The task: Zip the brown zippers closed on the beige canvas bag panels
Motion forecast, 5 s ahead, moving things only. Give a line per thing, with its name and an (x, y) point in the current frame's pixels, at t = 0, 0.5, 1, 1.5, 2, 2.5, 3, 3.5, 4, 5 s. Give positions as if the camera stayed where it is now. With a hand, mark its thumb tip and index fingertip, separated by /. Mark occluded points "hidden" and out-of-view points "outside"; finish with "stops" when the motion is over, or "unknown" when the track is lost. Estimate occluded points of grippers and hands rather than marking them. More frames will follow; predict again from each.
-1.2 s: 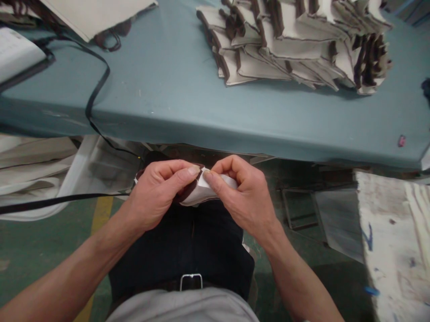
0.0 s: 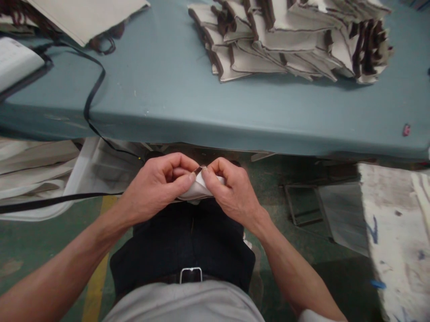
beige canvas bag panel with brown zipper and white strap: (196, 188) (198, 187) (200, 188) (200, 188) (194, 189) (193, 189) (194, 191) (206, 195) (199, 195) (204, 197)
left hand: (200, 179)/(198, 179) (194, 181)/(194, 182) (196, 187)/(197, 182) (199, 185)/(196, 191) (190, 181)/(191, 188) (184, 183)/(190, 186) (187, 183)/(193, 188) (191, 183)/(199, 187) (182, 171)/(193, 176) (183, 175)/(202, 172)
right hand: (203, 171)/(212, 183) (199, 175)/(207, 184) (209, 174)/(215, 185) (205, 176)/(212, 187) (198, 175)/(204, 186) (193, 178)/(200, 184) (196, 176)/(203, 186) (200, 160)/(206, 183) (195, 173)/(193, 140) (197, 164)/(204, 175)

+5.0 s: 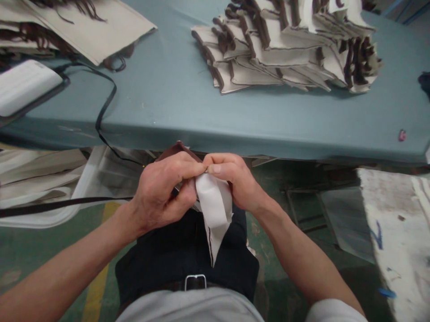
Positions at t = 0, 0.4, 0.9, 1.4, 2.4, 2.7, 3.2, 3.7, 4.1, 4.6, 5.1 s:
beige canvas bag panel with brown zipper and white strap: (210, 202) (213, 206) (214, 202) (210, 207) (210, 214) (212, 214) (213, 214) (208, 216) (207, 215) (211, 226) (211, 221)
left hand: (191, 182)/(209, 179) (193, 182)/(200, 176) (195, 177)/(200, 187) (207, 176)/(187, 192) (204, 191)/(199, 198) (204, 190)/(196, 204) (203, 189)/(196, 200) (197, 199)/(202, 204) (197, 192)/(195, 194) (195, 202)/(195, 209) (200, 198)/(198, 200)
right hand: (205, 172)/(210, 182) (216, 178)/(217, 187) (222, 179)/(221, 189) (217, 177)/(211, 184) (209, 189)/(211, 199) (212, 191)/(212, 202) (221, 189)/(210, 197) (217, 189)/(209, 193) (210, 184)/(207, 194) (199, 197)/(220, 206) (211, 188)/(214, 202)

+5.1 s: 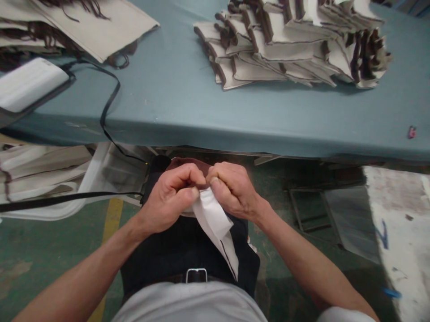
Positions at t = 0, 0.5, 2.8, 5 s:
beige canvas bag panel with brown zipper and white strap: (211, 213) (212, 220) (37, 196) hidden
beige canvas bag panel with brown zipper: (116, 27) (116, 27) (116, 27) (104, 29)
left hand: (200, 191)/(199, 193) (192, 199)/(190, 202) (154, 213)/(155, 214) (62, 25)/(50, 26)
right hand: (211, 180)/(214, 195) (201, 189)/(211, 200) unknown

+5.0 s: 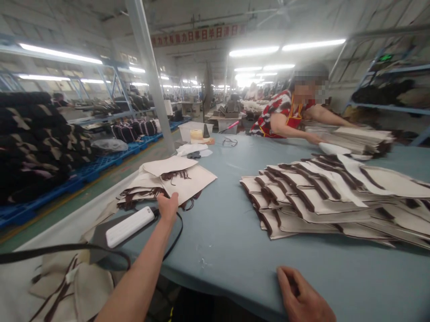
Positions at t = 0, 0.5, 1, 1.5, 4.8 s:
beige canvas bag panel with brown zipper: (192, 182) (196, 181) (191, 187) (180, 205) hidden
left hand: (174, 188)/(169, 187) (184, 181)/(180, 180) (208, 204)/(208, 206) (232, 237)/(228, 219) (200, 246)/(203, 250)

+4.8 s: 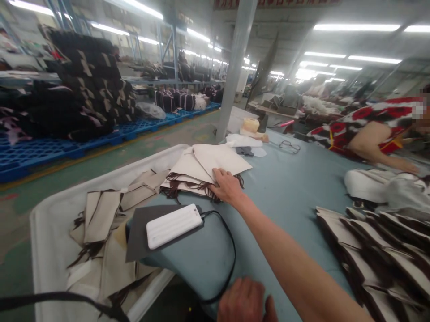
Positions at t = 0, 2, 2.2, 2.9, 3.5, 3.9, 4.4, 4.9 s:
loose pile of beige panels with brown zipper tails: (204, 169) (204, 171) (201, 167) (150, 179) hidden hidden hidden hidden
right hand: (211, 185)/(213, 173) (223, 191)/(220, 178) (221, 178)/(216, 168) (232, 177)/(229, 175) outside outside/(390, 316) outside/(397, 321) outside

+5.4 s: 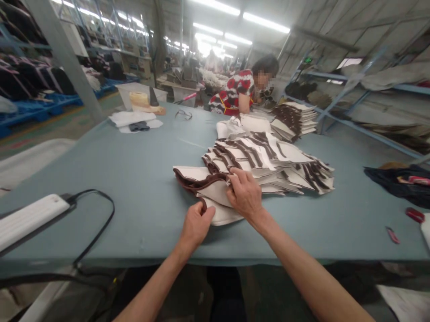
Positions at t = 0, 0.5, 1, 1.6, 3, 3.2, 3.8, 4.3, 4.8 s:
small flat stack of beige canvas panels: (214, 207) (201, 224) (190, 214) (199, 218) stops
beige canvas bag panel with brown lining: (207, 186) (200, 208) (217, 195) (244, 196) outside outside outside outside outside
left hand: (217, 202)/(214, 209) (186, 228)/(184, 237) (182, 220)/(181, 227) (175, 232)/(176, 219) outside outside outside outside outside
right hand: (231, 185)/(226, 179) (203, 248)/(199, 232) (232, 209)/(223, 207) (270, 217)/(255, 206) outside outside outside outside outside

